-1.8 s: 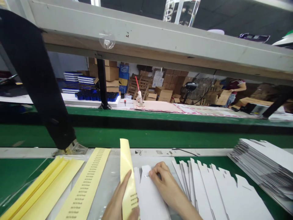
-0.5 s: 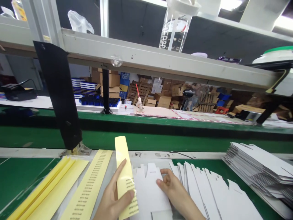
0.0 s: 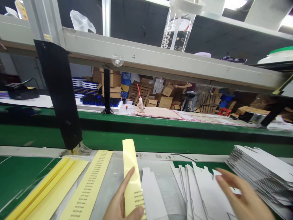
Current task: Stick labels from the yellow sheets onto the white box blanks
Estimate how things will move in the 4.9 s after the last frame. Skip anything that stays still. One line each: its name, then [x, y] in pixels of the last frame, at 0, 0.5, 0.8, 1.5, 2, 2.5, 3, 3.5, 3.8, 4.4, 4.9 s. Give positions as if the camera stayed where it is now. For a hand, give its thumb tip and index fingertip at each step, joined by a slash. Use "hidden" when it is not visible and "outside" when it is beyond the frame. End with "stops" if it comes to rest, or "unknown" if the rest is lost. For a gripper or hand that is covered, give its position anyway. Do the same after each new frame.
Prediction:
yellow label strip: [133, 180] [132, 178] [128, 181] [128, 181] [128, 182] [128, 182] [128, 182] [123, 177] [129, 177] [127, 177] [126, 178]
white box blank: [153, 196] [153, 196] [153, 196] [153, 196] [153, 196] [153, 196] [151, 197] [221, 188] [216, 190] stops
left hand: [141, 202]/[133, 170] [141, 203]/[134, 171] [137, 200]/[128, 173] [136, 198]/[128, 173] [136, 199]/[128, 174] [134, 200]/[128, 174] [139, 190]/[127, 169] [136, 185]/[121, 163] [140, 199]/[130, 169] [134, 195]/[125, 168] [133, 197]/[126, 171]
right hand: [217, 178]/[216, 173] [145, 189]/[147, 197] [153, 165]/[155, 175] [152, 170]/[155, 180] [152, 172]/[155, 181] [153, 170]/[157, 174] [151, 178]/[154, 174] [228, 162]/[227, 163] [153, 184]/[152, 193] [150, 171]/[152, 181] [153, 172]/[156, 181]

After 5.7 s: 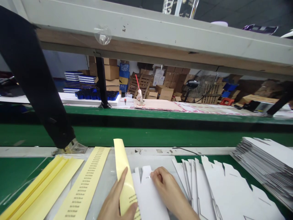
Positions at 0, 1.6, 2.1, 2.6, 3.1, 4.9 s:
left hand: [131, 199]/[125, 169] [145, 215]/[128, 168] [139, 201]/[126, 167] [129, 204]/[123, 168] [129, 205]/[124, 169] [140, 202]/[123, 166]

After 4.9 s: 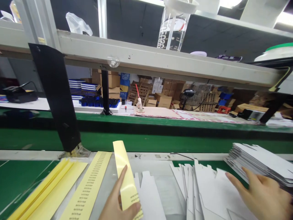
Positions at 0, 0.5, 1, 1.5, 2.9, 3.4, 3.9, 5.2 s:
yellow label strip: [126, 181] [126, 179] [125, 182] [126, 181] [126, 182] [138, 160] stops
white box blank: [151, 197] [151, 197] [151, 197] [151, 197] [150, 201] [239, 208] [222, 209] hidden
loose pile of white box blanks: [209, 195] [209, 195] [209, 195] [209, 195] [209, 195] [209, 195] [210, 206] hidden
left hand: [141, 196]/[125, 168] [139, 196]/[126, 167] [129, 206]/[124, 171] [130, 205]/[124, 172] [132, 199]/[125, 170] unknown
right hand: [230, 169]/[234, 168] [141, 188]/[142, 194] [153, 170]/[157, 179] [152, 174]/[154, 184] [146, 188]/[153, 186] [274, 193]/[269, 186] [235, 200]/[242, 193] unknown

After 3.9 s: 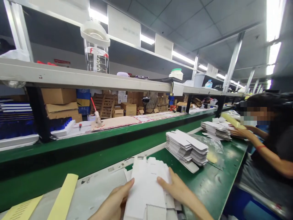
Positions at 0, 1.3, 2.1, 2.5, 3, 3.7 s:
thick stack of white box blanks: [187, 145] [187, 145] [187, 145] [187, 144] [173, 153] [169, 159]
short stack of white box blanks: hidden hidden hidden [188, 153] [176, 164] [173, 173]
left hand: [134, 180]/[136, 184] [179, 194]/[172, 182] [165, 176]/[161, 175] [172, 142]/[171, 149] [168, 145]/[173, 153] [160, 143]/[165, 150]

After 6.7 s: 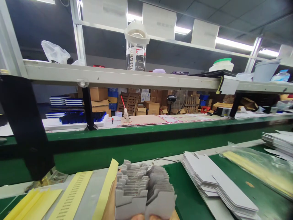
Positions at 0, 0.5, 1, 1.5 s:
yellow label strip: [106, 188] [106, 188] [106, 188] [99, 185]
thick stack of white box blanks: [145, 191] [143, 191] [141, 192] [136, 200]

